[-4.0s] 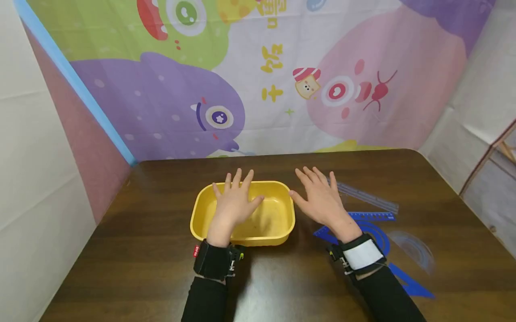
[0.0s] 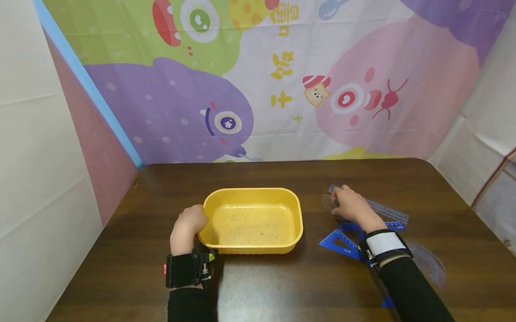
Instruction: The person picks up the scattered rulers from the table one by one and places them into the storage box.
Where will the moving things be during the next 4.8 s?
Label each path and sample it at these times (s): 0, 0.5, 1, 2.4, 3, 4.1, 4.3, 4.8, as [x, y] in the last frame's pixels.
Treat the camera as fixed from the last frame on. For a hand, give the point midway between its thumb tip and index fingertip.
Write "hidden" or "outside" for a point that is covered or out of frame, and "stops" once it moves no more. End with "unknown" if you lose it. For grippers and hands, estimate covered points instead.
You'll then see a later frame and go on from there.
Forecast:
small clear protractor: [330, 202] [325, 191] [299, 183] [267, 222] [264, 232] [270, 235] stops
right hand: [327, 204] [318, 193] [299, 184] [264, 216] [263, 220] [268, 209] [274, 204] [290, 189]

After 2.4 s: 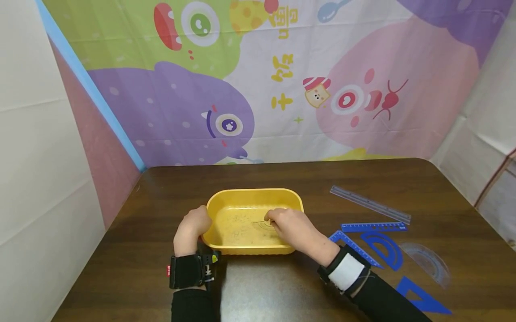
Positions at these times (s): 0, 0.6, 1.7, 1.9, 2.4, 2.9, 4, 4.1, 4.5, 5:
small clear protractor: [268, 224] [266, 234] [272, 236] stops
right hand: [266, 218] [265, 222] [270, 211] [275, 205] [291, 190] [307, 183] [334, 188] [336, 189] [341, 193] [346, 197]

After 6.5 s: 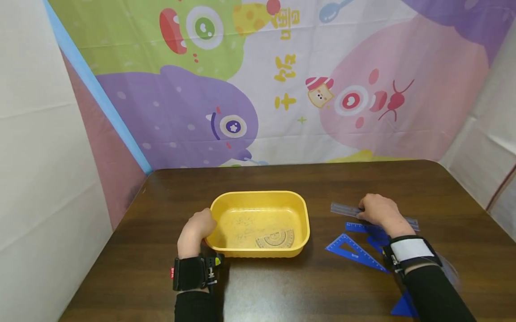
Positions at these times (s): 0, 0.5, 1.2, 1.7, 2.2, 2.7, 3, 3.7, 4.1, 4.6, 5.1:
long clear straight ruler: [374, 216] [374, 214] [373, 214] [372, 214] [373, 208] [373, 206] [372, 204] [356, 194] [349, 193] [337, 194] [329, 197]
right hand: [352, 214] [352, 211] [352, 212] [352, 210] [349, 206] [350, 202] [350, 201] [333, 190] [327, 186] [318, 190] [309, 194]

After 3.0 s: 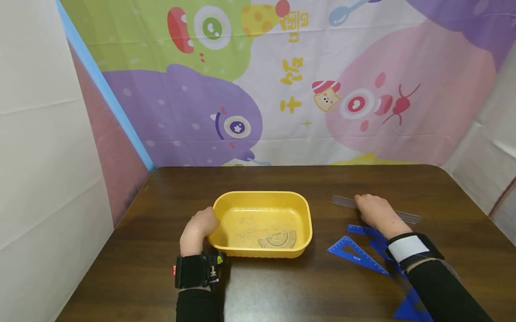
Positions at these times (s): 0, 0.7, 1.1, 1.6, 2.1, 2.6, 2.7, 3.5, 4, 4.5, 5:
long clear straight ruler: [376, 209] [359, 199] [352, 197] [341, 198] [332, 201] [320, 206] [318, 207] [295, 218] [279, 223] [276, 224] [275, 227]
right hand: [353, 206] [336, 194] [331, 190] [321, 193] [312, 198] [300, 203] [299, 204] [278, 221] [264, 225] [259, 229] [258, 231]

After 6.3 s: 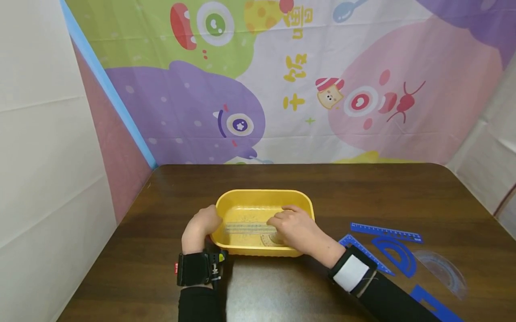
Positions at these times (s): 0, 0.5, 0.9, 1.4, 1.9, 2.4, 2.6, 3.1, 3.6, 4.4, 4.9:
right hand: [270, 222] [292, 207] [306, 201] [325, 202] [337, 208] [344, 214] [346, 217] [348, 221] [353, 225] stops

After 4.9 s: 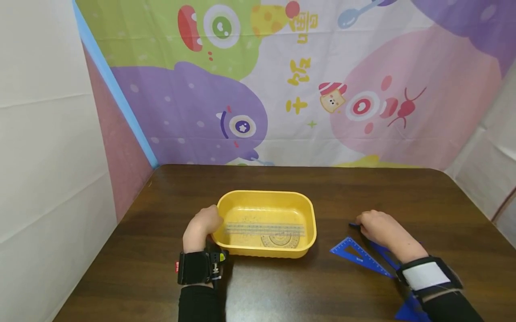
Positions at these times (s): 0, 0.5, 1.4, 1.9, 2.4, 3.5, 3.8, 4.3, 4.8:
blue straight ruler: [385, 234] [382, 231] [356, 216] [339, 213] [322, 215] [292, 224] [287, 226] [282, 229] [279, 235]
right hand: [352, 225] [352, 219] [328, 205] [310, 204] [294, 208] [261, 223] [258, 226] [253, 232] [251, 234]

